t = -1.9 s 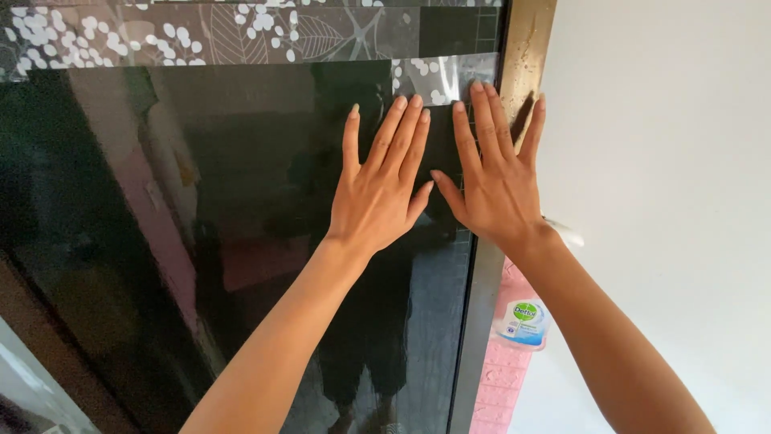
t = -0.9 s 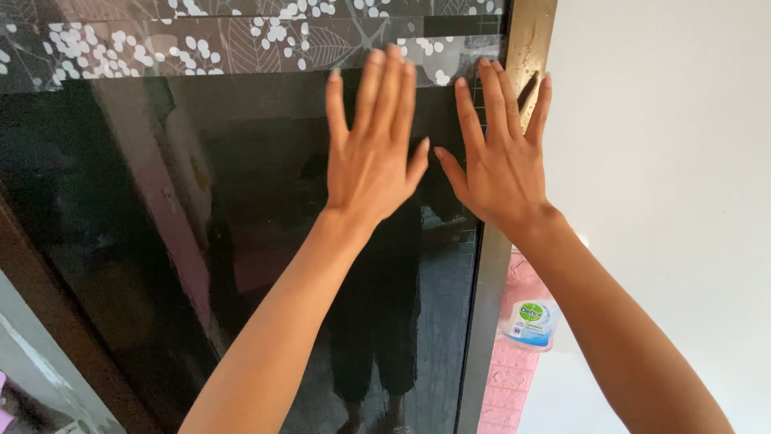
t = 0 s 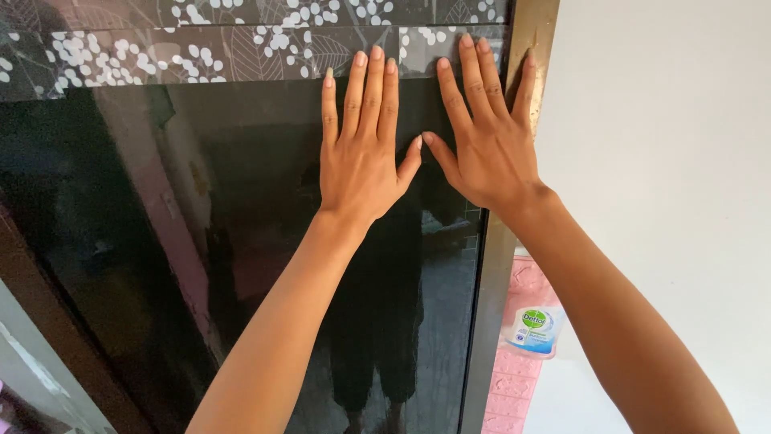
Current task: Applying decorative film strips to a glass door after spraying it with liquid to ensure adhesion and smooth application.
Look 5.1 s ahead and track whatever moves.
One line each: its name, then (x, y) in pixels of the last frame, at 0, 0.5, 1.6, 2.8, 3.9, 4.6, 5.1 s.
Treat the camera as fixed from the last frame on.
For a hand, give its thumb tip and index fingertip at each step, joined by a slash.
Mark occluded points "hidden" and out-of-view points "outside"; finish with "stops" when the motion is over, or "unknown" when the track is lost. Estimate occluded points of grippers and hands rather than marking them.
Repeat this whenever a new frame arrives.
left hand: (424, 131)/(392, 63) (425, 130)/(394, 62) (423, 131)/(395, 63) (461, 117)/(456, 47) outside unknown
right hand: (420, 128)/(440, 61) (421, 125)/(440, 59) (421, 125)/(440, 57) (517, 280)/(538, 237) outside unknown

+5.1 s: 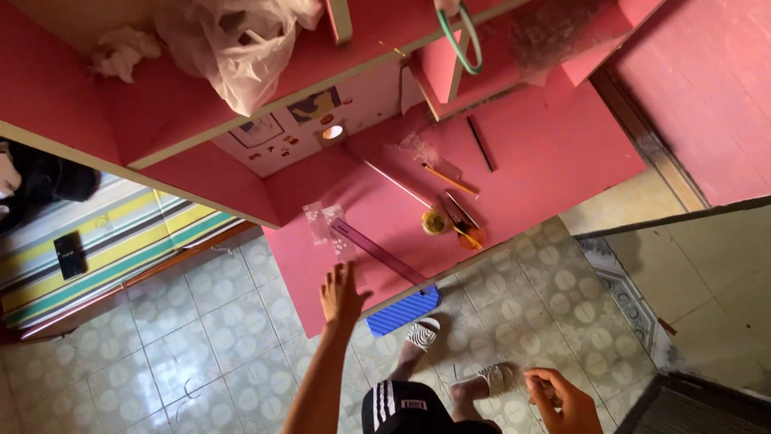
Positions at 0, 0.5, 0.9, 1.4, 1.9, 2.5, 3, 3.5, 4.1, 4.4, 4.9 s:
long floral film strip: (340, 244) (340, 244) (343, 248) (345, 221) outside outside outside outside outside outside outside
left hand: (372, 293)/(352, 264) (359, 292)/(354, 273) (344, 290)/(355, 277) (345, 227)/(342, 209) outside outside outside outside outside outside outside
right hand: (531, 382)/(525, 376) (535, 383)/(528, 376) (522, 384)/(516, 379) (503, 358)/(498, 347) outside unknown

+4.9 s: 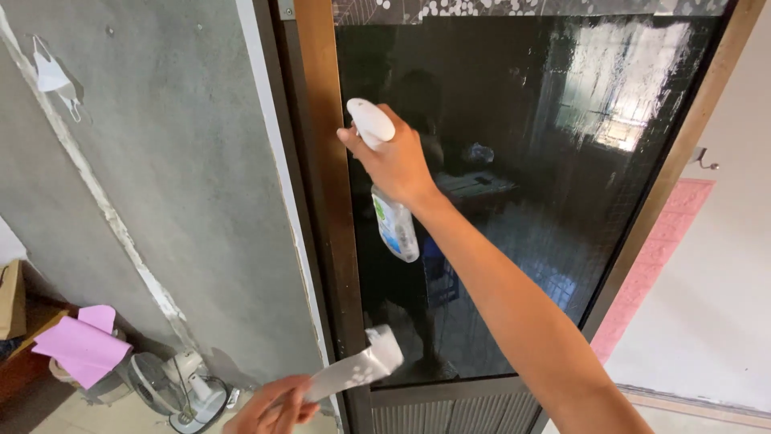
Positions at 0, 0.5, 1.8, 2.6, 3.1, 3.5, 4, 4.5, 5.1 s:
long floral film strip: (355, 369) (409, 361) (507, 295) (425, 202) (423, 118) (419, 56) (422, 44) stops
Dettol spray bottle: (390, 205) (521, 193) (667, 215) stops
left hand: (306, 393)/(314, 383) (358, 373)/(370, 365) (481, 299)/(487, 290) (373, 199)/(374, 205) (354, 101)/(355, 112) (322, 34)/(339, 51) (352, 41)/(351, 15) (401, 96)/(382, 44) (399, 94)/(384, 37)
right hand: (343, 132)/(355, 130) (546, 112)/(550, 116) (668, 195)/(646, 190) (473, 198)/(474, 198) (480, 112)/(481, 106) (485, 42)/(483, 38) (481, 38)/(486, 18) (438, 95)/(451, 44) (439, 98)/(455, 43)

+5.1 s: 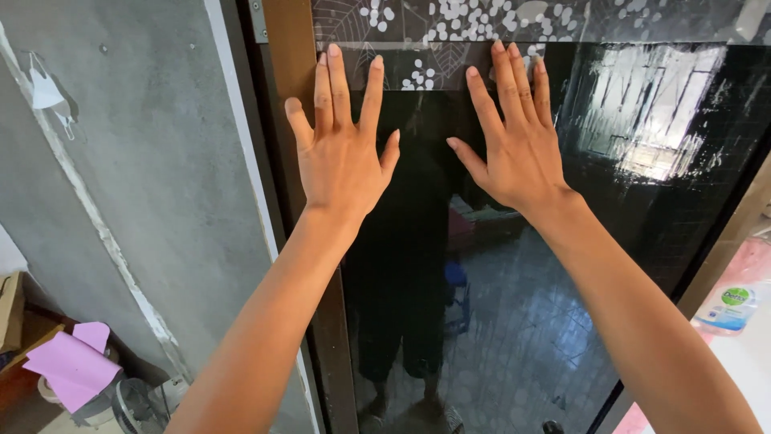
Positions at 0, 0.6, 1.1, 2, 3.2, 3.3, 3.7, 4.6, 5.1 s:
left hand: (398, 127)/(378, 60) (399, 128)/(376, 61) (397, 128)/(377, 59) (384, 139)/(354, 66) (354, 277)/(333, 238) (352, 299)/(321, 261) (379, 379)/(350, 337) (479, 404)/(442, 366) (463, 412)/(429, 376)
right hand: (446, 134)/(468, 68) (448, 134)/(470, 68) (448, 134)/(468, 68) (464, 149)/(507, 82) (478, 314)/(490, 276) (445, 322)/(451, 281) (317, 226)/(329, 161) (526, 123)/(584, 58) (702, 110)/(769, 70)

